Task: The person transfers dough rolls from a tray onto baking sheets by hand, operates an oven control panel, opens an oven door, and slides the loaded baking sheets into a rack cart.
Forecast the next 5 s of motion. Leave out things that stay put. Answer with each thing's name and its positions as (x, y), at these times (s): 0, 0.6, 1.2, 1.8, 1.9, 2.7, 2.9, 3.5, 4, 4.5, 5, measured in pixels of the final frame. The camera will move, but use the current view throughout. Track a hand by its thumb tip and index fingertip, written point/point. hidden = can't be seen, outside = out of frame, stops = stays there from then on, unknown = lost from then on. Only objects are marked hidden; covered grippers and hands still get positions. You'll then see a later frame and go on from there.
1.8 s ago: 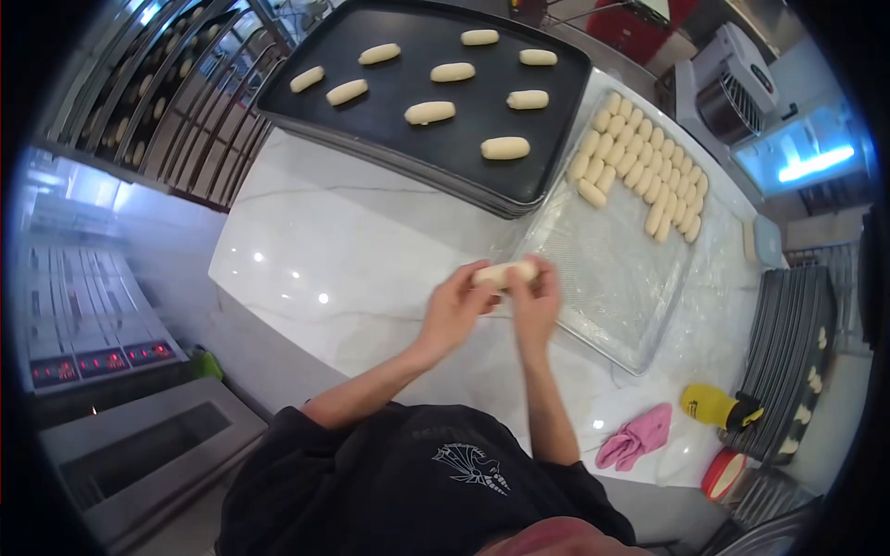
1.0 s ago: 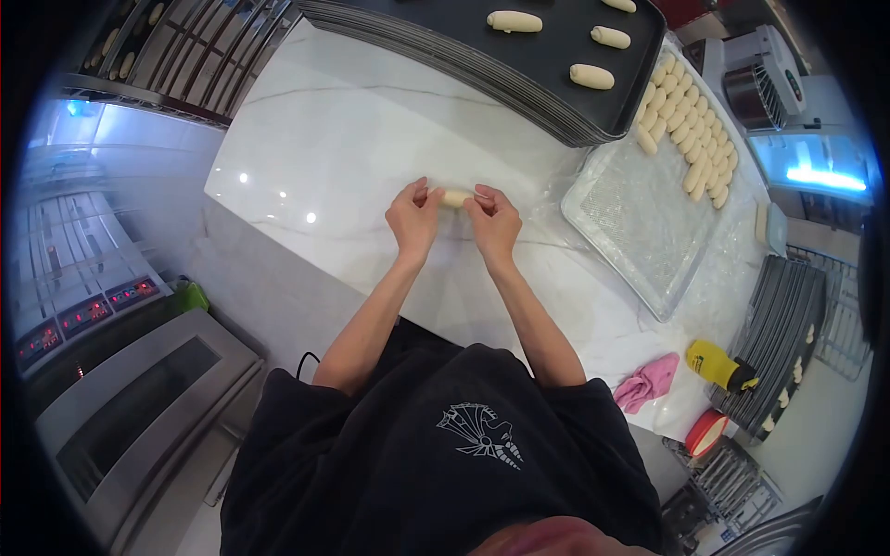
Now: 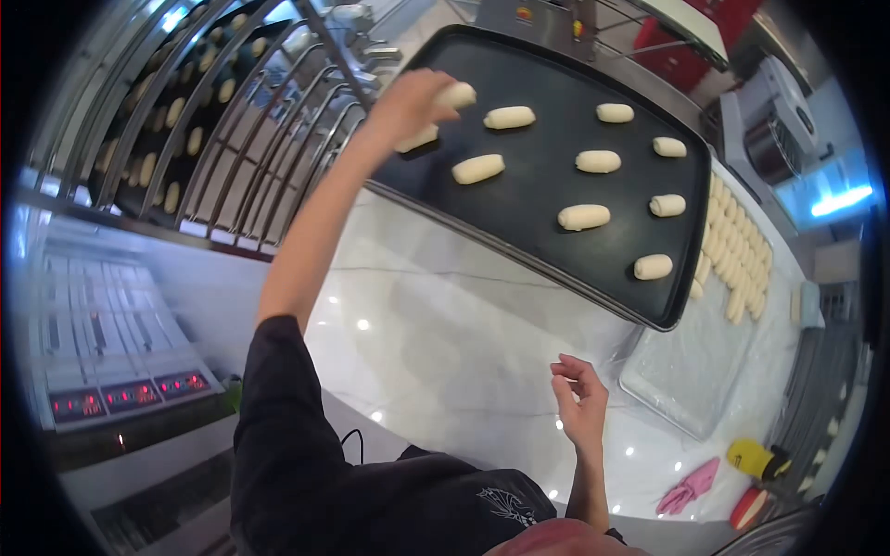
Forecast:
pale dough roll: hidden (691, 260) (691, 260) (691, 260) (691, 260) (681, 338) (680, 334) (655, 321) (690, 373) (534, 147) (480, 56)
pale dough roll: hidden (708, 272) (705, 272) (708, 251) (711, 269) (679, 354) (675, 352) (686, 339) (701, 377) (567, 196) (556, 97)
left hand: (451, 114)/(452, 83) (445, 89)/(449, 73) (575, 142)/(588, 109) (678, 283)/(707, 257) (686, 297)/(713, 274) (676, 364)/(693, 328) (672, 371)/(688, 341) (666, 367)/(680, 332) (681, 420)/(712, 391) (526, 172)/(527, 147) (474, 58)/(475, 50)
right hand: (560, 377)/(566, 358) (714, 323)/(717, 319) (711, 250)/(702, 258) (704, 251)/(719, 252) (707, 269)/(722, 265) (697, 344)/(705, 335) (688, 342)/(693, 343) (688, 361)/(704, 347) (707, 411)/(723, 393) (566, 174)/(585, 125) (529, 69)/(538, 61)

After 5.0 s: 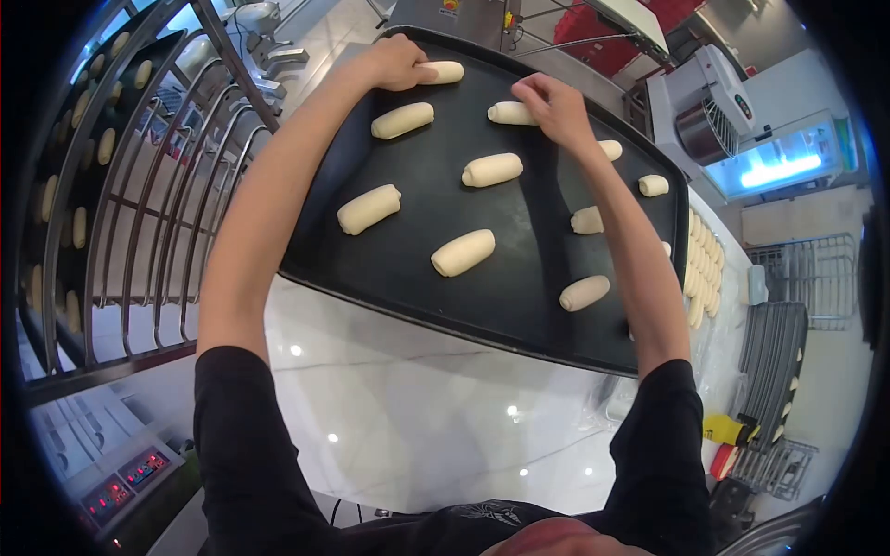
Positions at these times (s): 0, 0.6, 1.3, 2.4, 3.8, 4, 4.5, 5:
black baking sheet: (487, 208) (487, 208) (487, 208) (487, 208) (538, 237) (547, 309) (479, 421) (321, 496)
pale dough roll: (463, 252) (463, 252) (463, 252) (449, 252) (428, 225) stops
left hand: (437, 79)/(433, 64) (434, 76)/(421, 57) (431, 112)/(426, 88) (386, 233)/(390, 195) (580, 473)/(561, 439) (520, 500)/(512, 475) outside outside
right hand: (511, 98)/(520, 85) (511, 124)/(505, 88) (517, 140)/(510, 107) (465, 278)/(453, 251) (664, 422)/(657, 409) (607, 514)/(602, 501) (630, 500)/(605, 490) outside

